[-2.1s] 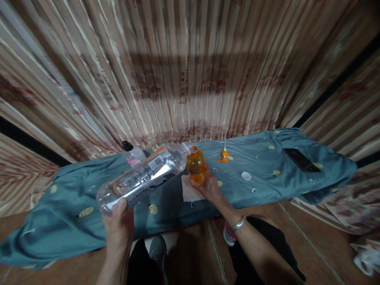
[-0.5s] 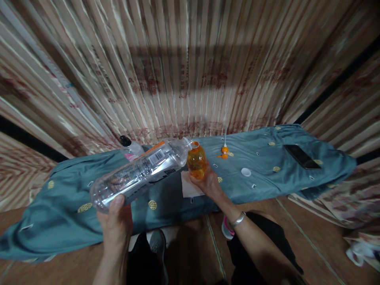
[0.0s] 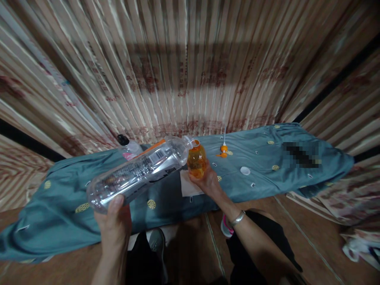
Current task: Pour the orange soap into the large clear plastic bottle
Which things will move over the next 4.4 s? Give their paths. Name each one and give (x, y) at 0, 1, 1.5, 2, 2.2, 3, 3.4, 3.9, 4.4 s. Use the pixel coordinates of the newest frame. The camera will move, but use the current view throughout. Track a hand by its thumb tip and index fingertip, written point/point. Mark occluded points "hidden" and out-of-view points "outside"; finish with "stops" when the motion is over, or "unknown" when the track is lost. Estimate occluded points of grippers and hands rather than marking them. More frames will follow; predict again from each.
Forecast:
left hand: (131, 188)/(115, 174) (132, 188)/(115, 174) (132, 188)/(117, 174) (133, 190)/(119, 182) (133, 189)/(120, 185) (132, 188)/(121, 181) stops

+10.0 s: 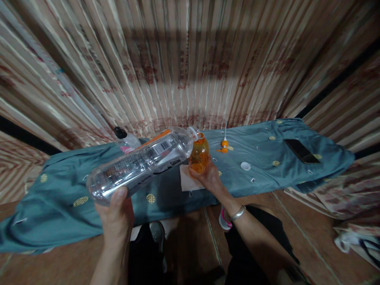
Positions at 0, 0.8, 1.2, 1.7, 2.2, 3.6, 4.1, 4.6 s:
left hand: (133, 182)/(122, 176) (131, 182)/(120, 177) (132, 181)/(119, 176) (134, 181)/(119, 177) (135, 181)/(114, 169) (133, 181)/(120, 172) (128, 180)/(114, 172) (133, 177)/(118, 165)

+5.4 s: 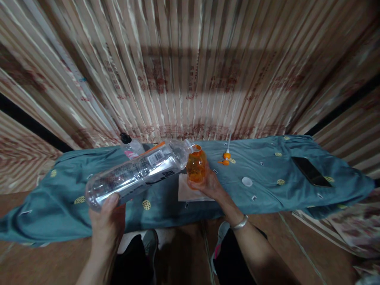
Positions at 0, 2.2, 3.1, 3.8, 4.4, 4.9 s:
left hand: (122, 189)/(112, 177) (129, 187)/(120, 177) (129, 190)/(119, 172) (126, 191)/(116, 194) (124, 192)/(112, 202) (121, 194)/(111, 200)

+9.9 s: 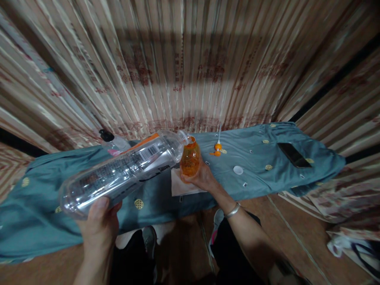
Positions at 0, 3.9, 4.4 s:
left hand: (111, 194)/(92, 202) (113, 192)/(101, 199) (111, 194)/(98, 197)

